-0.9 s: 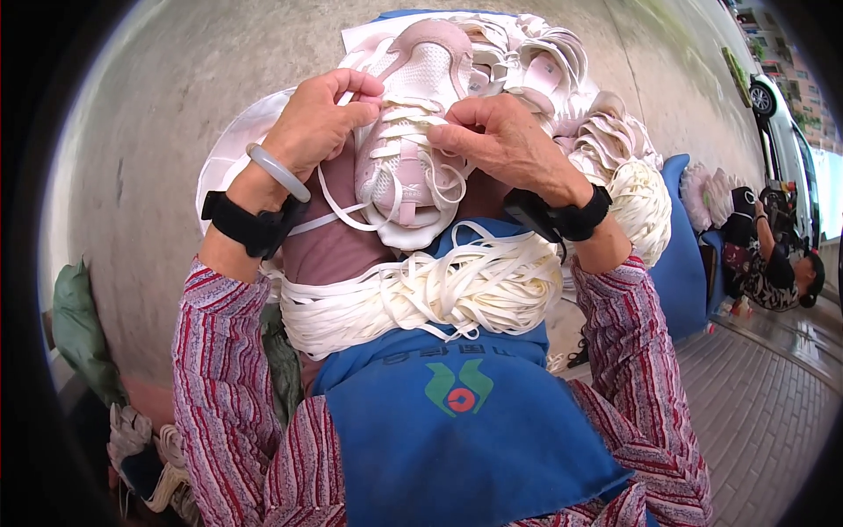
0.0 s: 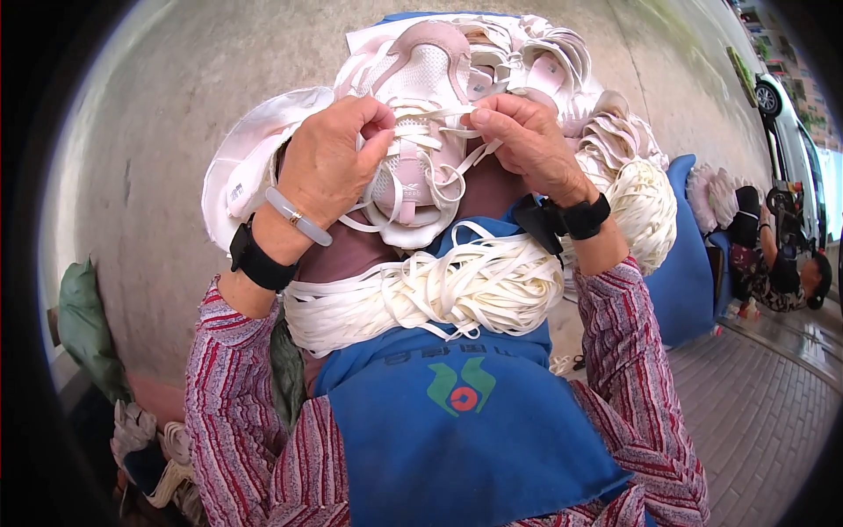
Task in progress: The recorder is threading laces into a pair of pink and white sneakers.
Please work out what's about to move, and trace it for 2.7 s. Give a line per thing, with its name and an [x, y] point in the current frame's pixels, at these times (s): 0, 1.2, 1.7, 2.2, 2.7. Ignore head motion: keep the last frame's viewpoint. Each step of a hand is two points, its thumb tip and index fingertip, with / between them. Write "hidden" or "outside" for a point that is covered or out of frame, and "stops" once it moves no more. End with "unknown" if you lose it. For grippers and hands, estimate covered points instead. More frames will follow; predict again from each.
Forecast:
white shoelace: [419, 124] [419, 128] [407, 127] [405, 130] [394, 132]
left hand: [389, 133]/[385, 122] [389, 135]/[383, 124] [371, 135]/[370, 128] [357, 141]/[355, 133] [311, 142]/[309, 134]
right hand: [478, 115]/[467, 129] [462, 134]/[456, 130] [443, 131]/[442, 128] [442, 120]/[447, 108] [442, 134]/[447, 122]

